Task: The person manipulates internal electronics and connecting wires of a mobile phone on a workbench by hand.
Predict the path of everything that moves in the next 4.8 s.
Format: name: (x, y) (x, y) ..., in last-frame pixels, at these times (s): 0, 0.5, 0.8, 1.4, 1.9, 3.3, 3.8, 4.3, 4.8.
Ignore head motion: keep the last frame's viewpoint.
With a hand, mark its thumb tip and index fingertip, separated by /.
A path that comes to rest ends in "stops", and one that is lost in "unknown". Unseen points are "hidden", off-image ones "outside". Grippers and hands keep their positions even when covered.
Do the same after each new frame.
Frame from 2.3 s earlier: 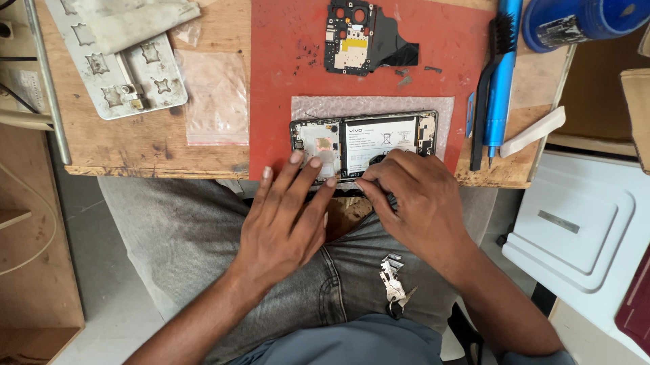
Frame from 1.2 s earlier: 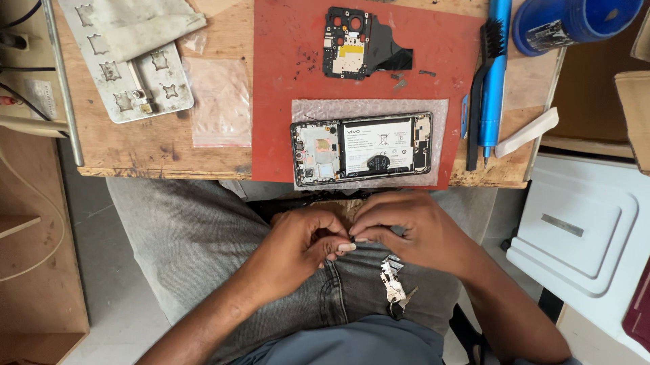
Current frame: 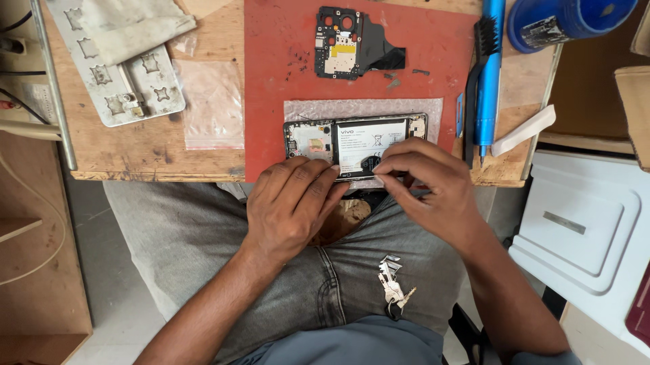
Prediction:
thin antenna wire with small connector: (362, 178) (345, 182) (344, 183) (344, 182) (343, 183) (343, 180) (344, 178) stops
left hand: (343, 182)/(333, 169) (344, 186)/(331, 168) (345, 186)/(328, 177) (346, 186)/(325, 185) (345, 186)/(323, 186) (342, 186)/(325, 191) (324, 188)/(331, 181) (325, 189)/(323, 182) (320, 196)/(333, 177)
right hand: (379, 176)/(382, 165) (359, 184)/(363, 176) (356, 184)/(360, 177) (355, 184)/(359, 177) (355, 186)/(357, 180) (356, 181)/(359, 176) stops

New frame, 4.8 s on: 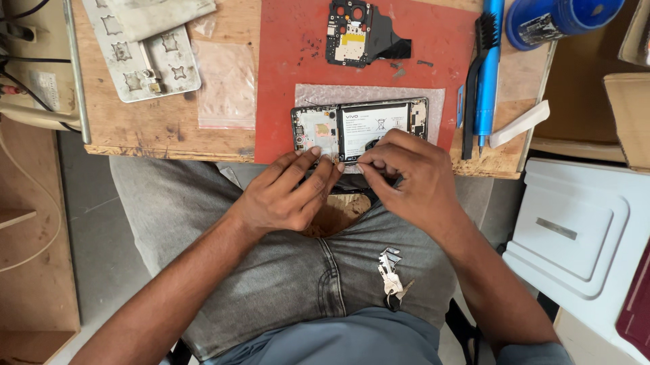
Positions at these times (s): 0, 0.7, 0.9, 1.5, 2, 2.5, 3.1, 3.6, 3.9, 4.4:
thin antenna wire with small connector: (350, 163) (348, 160) (349, 163) (350, 165) (349, 164) (347, 164) (343, 168) (351, 186) stops
left hand: (324, 182)/(337, 163) (321, 181)/(333, 162) (322, 186)/(334, 164) (327, 184)/(338, 164) (326, 183)/(338, 163) (327, 181)/(336, 165) (318, 178)/(324, 167) (342, 197)/(341, 188) (338, 196)/(339, 191) (335, 194)/(335, 183)
right hand: (361, 166)/(363, 159) (363, 160)/(367, 158) (364, 161)/(368, 159) (360, 166)/(365, 161) (362, 169)/(365, 163) (364, 170)/(366, 164) (361, 172)/(363, 165) (364, 185)/(365, 176) (356, 202)/(358, 184) (356, 185)/(357, 177)

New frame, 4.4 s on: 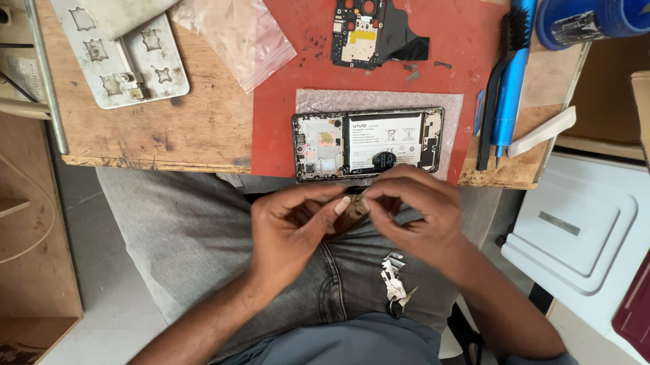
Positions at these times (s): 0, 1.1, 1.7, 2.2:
thin antenna wire with small connector: (356, 198) (348, 179) stops
left hand: (341, 204)/(342, 192) (328, 188)/(330, 177) stops

